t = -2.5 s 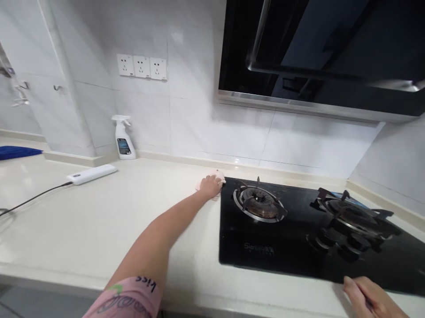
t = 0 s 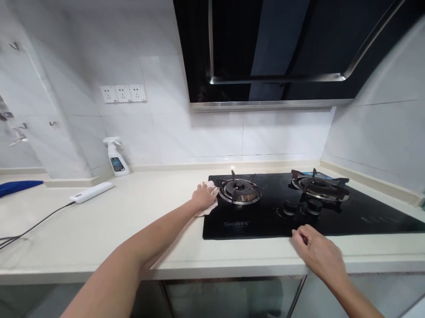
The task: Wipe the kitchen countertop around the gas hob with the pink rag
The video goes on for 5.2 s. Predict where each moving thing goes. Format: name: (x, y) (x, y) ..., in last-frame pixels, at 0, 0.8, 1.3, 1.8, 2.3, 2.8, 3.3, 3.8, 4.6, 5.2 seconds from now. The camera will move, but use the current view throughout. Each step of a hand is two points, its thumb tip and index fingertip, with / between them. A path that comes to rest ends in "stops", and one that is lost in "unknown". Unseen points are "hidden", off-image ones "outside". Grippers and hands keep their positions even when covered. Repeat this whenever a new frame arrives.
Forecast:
pink rag: (209, 200) (226, 226) (257, 226) (233, 227) (286, 233) (381, 236) (212, 251) (273, 242) (395, 236) (261, 251)
left hand: (215, 194)/(214, 191) (230, 232)/(235, 226) (272, 235)/(274, 212) (198, 242)/(201, 227) (175, 238)/(177, 230) (176, 239)/(178, 232) (177, 234)/(179, 230) stops
right hand: (295, 232)/(302, 247) (294, 231)/(299, 243) (300, 223)/(299, 231) (218, 233)/(230, 215) (282, 240)/(282, 223) (368, 235)/(389, 232) (195, 264)/(211, 241) (268, 250)/(275, 235) (386, 225)/(412, 230) (254, 245)/(268, 242)

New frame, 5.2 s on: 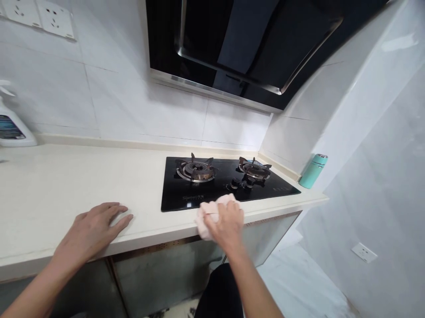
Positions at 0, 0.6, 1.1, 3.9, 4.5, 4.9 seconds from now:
pink rag: (212, 216) (237, 211) (144, 230) (146, 225) (149, 228) (156, 229)
left hand: (126, 216)/(126, 211) (128, 218)/(128, 214) (128, 218)/(129, 215) (136, 222)/(134, 207) (138, 227)/(136, 210) (166, 241)/(158, 205)
right hand: (207, 213)/(218, 210) (233, 209)/(240, 205) (135, 243)/(148, 225) unknown

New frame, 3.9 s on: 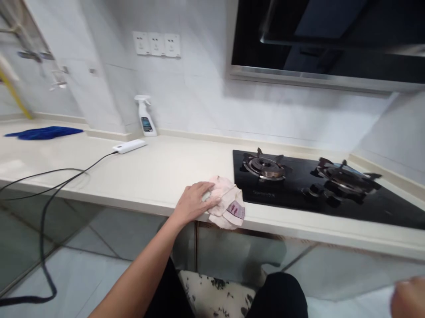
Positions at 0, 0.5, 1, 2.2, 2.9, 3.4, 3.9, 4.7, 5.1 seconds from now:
pink rag: (225, 203) (228, 207) (235, 210) (221, 173) (224, 214) (214, 227) (207, 190) (206, 186) (213, 190)
left hand: (220, 199)/(216, 186) (222, 204)/(217, 189) (243, 223)/(235, 190) (230, 177)/(226, 166) (236, 208)/(236, 197) (224, 217)/(226, 205) (205, 173)/(203, 175) (209, 178)/(209, 173) (214, 189)/(211, 188)

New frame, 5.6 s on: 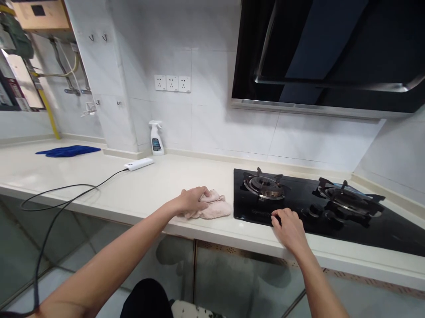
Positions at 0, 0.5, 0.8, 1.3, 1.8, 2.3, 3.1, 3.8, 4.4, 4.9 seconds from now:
pink rag: (211, 206) (208, 206) (209, 208) (235, 232) (367, 274) outside outside (277, 282) outside outside
left hand: (207, 206)/(208, 198) (207, 197)/(208, 190) (210, 206)/(206, 198) (240, 227)/(235, 223) (359, 249)/(364, 251) (409, 287)/(408, 287) (349, 257)/(373, 283) (278, 241)/(284, 253) (315, 271)/(313, 267) (325, 291)/(324, 286)
right hand: (275, 217)/(272, 216) (271, 215)/(268, 214) (226, 205)/(223, 198) (247, 231)/(244, 227) outside/(401, 276) outside outside (316, 264)/(302, 266) outside outside

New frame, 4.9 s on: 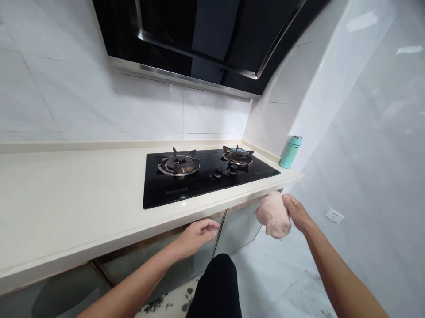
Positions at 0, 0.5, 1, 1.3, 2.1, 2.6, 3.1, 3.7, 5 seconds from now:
pink rag: (274, 215) (253, 244) (232, 227) (225, 196) (203, 204) (94, 246) (194, 213) (232, 180) (209, 170)
left hand: (220, 235)/(221, 230) (246, 250)/(244, 214) (227, 207)/(224, 192) (202, 186)/(202, 175) (80, 229)/(86, 224) (19, 239)/(25, 236) (23, 238)/(20, 240) (26, 239)/(25, 238) (22, 239)/(23, 244)
right hand: (281, 195)/(279, 203) (258, 204)/(255, 212) (244, 179)/(242, 183) (239, 176)/(239, 171) (203, 198)/(209, 185) (76, 265)/(76, 237) (196, 208)/(199, 204) (231, 172)/(232, 170) (203, 167)/(206, 162)

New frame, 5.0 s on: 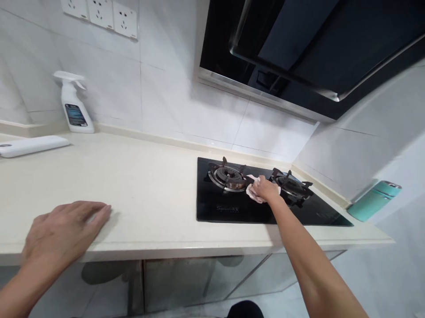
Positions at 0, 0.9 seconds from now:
pink rag: (258, 190) (211, 204)
right hand: (252, 185)/(256, 180) (195, 215)/(198, 200)

